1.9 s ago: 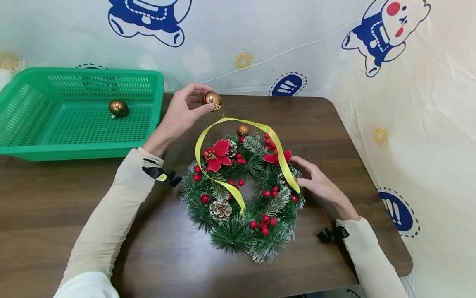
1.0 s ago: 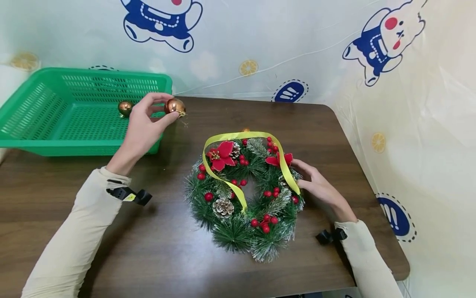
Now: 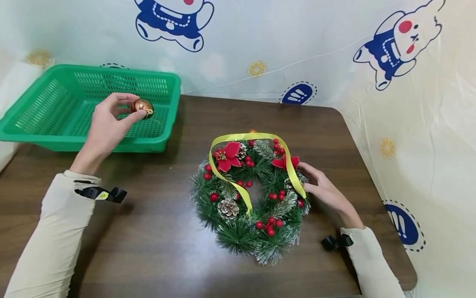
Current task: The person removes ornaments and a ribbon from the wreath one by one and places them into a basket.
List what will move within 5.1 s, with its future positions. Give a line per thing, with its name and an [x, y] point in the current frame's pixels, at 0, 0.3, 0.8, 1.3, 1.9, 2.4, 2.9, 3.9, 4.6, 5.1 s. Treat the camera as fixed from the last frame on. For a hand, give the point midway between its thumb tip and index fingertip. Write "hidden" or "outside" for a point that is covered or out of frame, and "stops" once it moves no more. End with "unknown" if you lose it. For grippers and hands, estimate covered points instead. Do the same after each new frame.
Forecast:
left hand: [133, 105] [135, 105] [136, 108] [139, 111] [141, 112] [139, 110] [135, 102] [197, 110] [216, 119] [221, 128]
right hand: [291, 173] [291, 173] [290, 173] [290, 173] [290, 173] [291, 174] [290, 173] [289, 165] stops

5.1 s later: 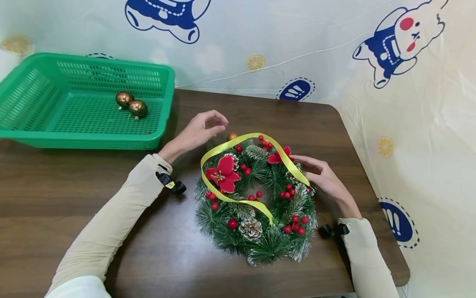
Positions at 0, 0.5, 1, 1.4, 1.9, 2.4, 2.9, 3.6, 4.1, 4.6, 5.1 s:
glittery gold ball ornament: [232, 137] [232, 136] [233, 136] [234, 136] [233, 134] [234, 133] [234, 132] [230, 128] [221, 116] [210, 99] [201, 91]
left hand: [219, 125] [225, 133] [228, 136] [227, 137] [227, 135] [227, 133] [228, 132] [224, 129] [215, 115] [203, 98] [193, 89]

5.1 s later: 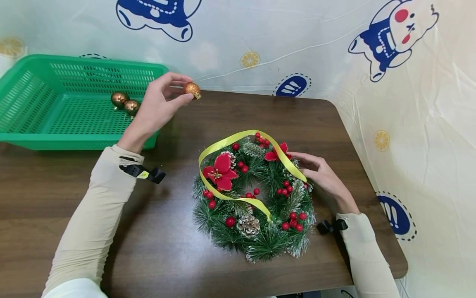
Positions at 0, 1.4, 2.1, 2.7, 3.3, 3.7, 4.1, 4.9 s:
glittery gold ball ornament: [192, 89] [163, 80] [153, 83] [153, 90] [152, 94] [153, 97] [130, 130] [130, 130]
left hand: [185, 88] [154, 77] [144, 79] [144, 84] [141, 89] [143, 91] [145, 89] [157, 82]

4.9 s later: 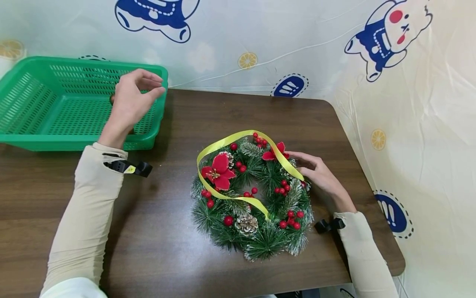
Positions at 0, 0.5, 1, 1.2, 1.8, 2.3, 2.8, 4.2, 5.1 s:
green Christmas wreath: [251, 195] [251, 195] [251, 196] [250, 197] [251, 197] [252, 197] [246, 192] [239, 196] [241, 197]
left hand: [155, 82] [173, 91] [182, 98] [189, 104] [202, 117] [209, 125] [206, 128] [219, 135] [216, 135]
right hand: [284, 161] [284, 160] [282, 160] [282, 160] [281, 156] [281, 166] [269, 155] [268, 162] [268, 162]

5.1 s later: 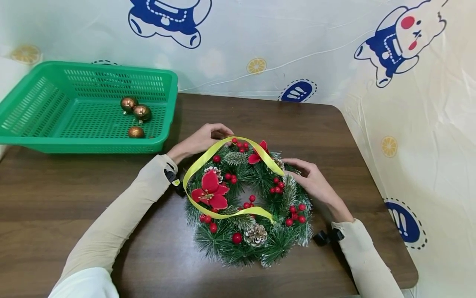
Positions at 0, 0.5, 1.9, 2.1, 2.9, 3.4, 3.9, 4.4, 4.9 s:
glittery gold ball ornament: hidden [227, 132] [226, 127] [226, 126] [223, 117] [218, 108] [179, 111] [141, 102] [116, 97]
left hand: [224, 139] [221, 132] [222, 126] [222, 125] [217, 116] [210, 108] [172, 108] [134, 99] [110, 94]

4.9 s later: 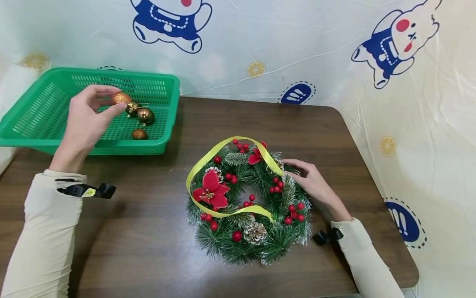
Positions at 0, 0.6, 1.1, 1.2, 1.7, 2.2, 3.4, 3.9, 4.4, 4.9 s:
glittery gold ball ornament: [122, 100] [115, 105] [120, 112] [61, 138] stops
green Christmas wreath: [249, 201] [249, 201] [249, 201] [249, 201] [249, 201] [249, 201] [249, 201] [249, 201] [248, 199] [246, 192]
left hand: [116, 98] [107, 101] [111, 107] [112, 107] [113, 107] [114, 104] [190, 168] [193, 187] [200, 196] [200, 181]
right hand: [276, 167] [276, 167] [276, 167] [276, 167] [275, 167] [276, 167] [265, 164] [263, 167] [263, 165] [266, 162]

